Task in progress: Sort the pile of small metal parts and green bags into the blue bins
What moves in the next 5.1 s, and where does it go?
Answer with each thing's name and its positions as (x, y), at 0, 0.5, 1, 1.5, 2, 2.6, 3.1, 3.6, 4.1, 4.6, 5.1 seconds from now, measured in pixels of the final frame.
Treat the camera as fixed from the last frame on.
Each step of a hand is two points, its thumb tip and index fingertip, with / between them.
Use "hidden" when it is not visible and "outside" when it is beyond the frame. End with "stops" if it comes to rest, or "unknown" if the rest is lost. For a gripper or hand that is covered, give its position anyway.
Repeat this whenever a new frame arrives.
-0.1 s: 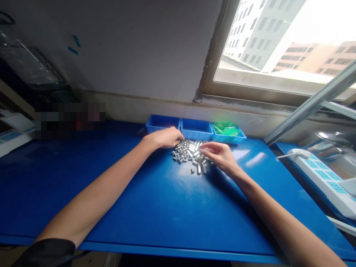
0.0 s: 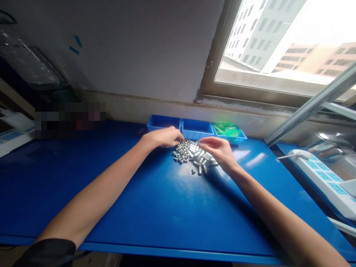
silver metal cylinder: (198, 144) (201, 130) stops
left hand: (179, 144)/(185, 145) (175, 130)/(173, 128) (179, 132)/(180, 131) (180, 134)/(182, 133) (177, 143)/(183, 143) (179, 134)/(181, 133) (183, 134)/(184, 134) (182, 142)/(190, 143) (181, 143)/(187, 144) (178, 144)/(186, 146) (172, 144)/(177, 142)
right hand: (198, 144)/(199, 142) (206, 130)/(204, 128) (212, 146)/(210, 145) (209, 147)/(206, 144) (206, 148)/(202, 143) (206, 148)/(202, 145) (208, 146)/(204, 148) (207, 147)/(203, 147) (207, 147)/(204, 147) (207, 148)/(204, 147) (206, 150)/(201, 144)

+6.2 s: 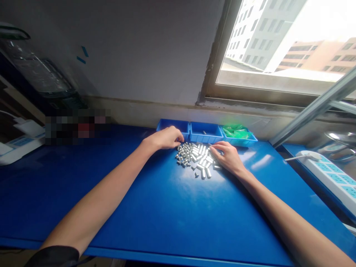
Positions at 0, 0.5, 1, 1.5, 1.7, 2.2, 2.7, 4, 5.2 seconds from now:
silver metal cylinder: (212, 147) (213, 142) (206, 132) stops
left hand: (179, 144)/(184, 144) (179, 144)/(184, 146) (179, 145)/(181, 142) (178, 143)/(179, 141) (177, 143)/(179, 142) (179, 146)/(180, 147) (176, 135)/(175, 124) (178, 133)/(176, 127) (180, 145)/(185, 144)
right hand: (211, 148)/(210, 151) (213, 146)/(217, 146) (216, 135)/(214, 134) (215, 143)/(211, 142) (215, 143)/(211, 142) (213, 144)/(210, 143) (209, 148)/(207, 147) (207, 149)/(205, 148) (206, 149)/(203, 150)

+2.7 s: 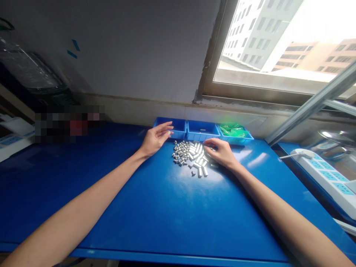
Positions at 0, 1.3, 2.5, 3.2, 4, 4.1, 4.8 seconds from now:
silver metal cylinder: hidden hidden hidden hidden (197, 146) (197, 146) (203, 130)
left hand: (173, 133)/(172, 122) (174, 131)/(173, 125) (177, 144)/(181, 142) (177, 144)/(182, 143) (182, 147)/(187, 143) (181, 146)/(185, 143) (173, 142)/(177, 141)
right hand: (206, 147)/(203, 146) (204, 148)/(202, 147) (203, 147)/(200, 148) (200, 148)/(198, 147) (198, 148)/(193, 147) (198, 145)/(194, 146) (205, 134)/(204, 128)

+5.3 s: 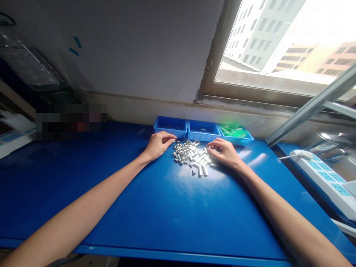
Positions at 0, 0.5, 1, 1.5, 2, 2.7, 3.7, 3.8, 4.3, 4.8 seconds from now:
small metal nut: (175, 139) (175, 135) (177, 130) hidden hidden hidden hidden hidden hidden hidden
silver metal cylinder: hidden hidden hidden (209, 142) (202, 142) (203, 137) hidden hidden hidden hidden
small metal nut: hidden hidden hidden hidden hidden hidden (176, 139) (177, 139) (173, 129) hidden
left hand: (175, 139)/(177, 138) (179, 136)/(176, 135) (177, 136)/(179, 130) (177, 144)/(181, 142) (177, 145)/(182, 144) (177, 145)/(180, 142) (177, 141)/(178, 138) (178, 141)/(177, 139) (176, 132)/(174, 127) (179, 140)/(182, 139)
right hand: (209, 149)/(207, 149) (206, 150)/(206, 148) (206, 147)/(209, 146) (206, 143)/(209, 143) (204, 146)/(204, 143) (208, 145)/(203, 137) (206, 144)/(204, 143) (206, 145)/(204, 144) (206, 145)/(204, 145) (201, 149)/(196, 145)

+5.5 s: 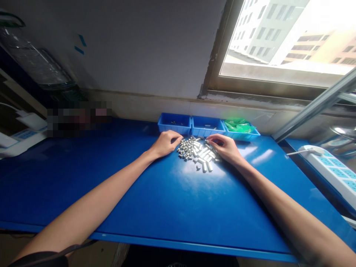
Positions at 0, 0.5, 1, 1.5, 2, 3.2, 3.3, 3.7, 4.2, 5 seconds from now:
silver metal cylinder: hidden hidden hidden (209, 143) (211, 125) hidden hidden hidden hidden hidden
left hand: (182, 138)/(184, 141) (181, 142)/(185, 140) (182, 141)/(185, 140) (182, 141)/(183, 141) (181, 140)/(183, 139) (182, 133)/(181, 122) (182, 132)/(180, 118) (179, 134)/(183, 132) (177, 142)/(189, 140) (181, 140)/(184, 141)
right hand: (209, 141)/(208, 140) (209, 139)/(208, 136) (211, 142)/(207, 141) (209, 145)/(209, 145) (213, 133)/(214, 125) (209, 142)/(208, 142) (210, 142)/(209, 141) (210, 139)/(211, 138) (211, 136)/(212, 134) (209, 141)/(207, 138)

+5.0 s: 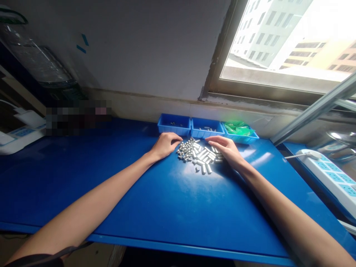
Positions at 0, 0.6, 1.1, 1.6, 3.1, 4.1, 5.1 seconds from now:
silver metal cylinder: hidden hidden (214, 146) (213, 144) (211, 134) hidden hidden
left hand: (181, 141)/(184, 142) (184, 138)/(184, 138) (181, 134)/(181, 121) (183, 140)/(186, 138) (183, 145)/(187, 144) (182, 138)/(183, 138) (181, 144)/(187, 143)
right hand: (209, 143)/(206, 140) (212, 140)/(209, 140) (215, 147)/(214, 145) (213, 148)/(211, 148) (213, 138)/(212, 134) (211, 140)/(210, 139) (210, 144)/(207, 143)

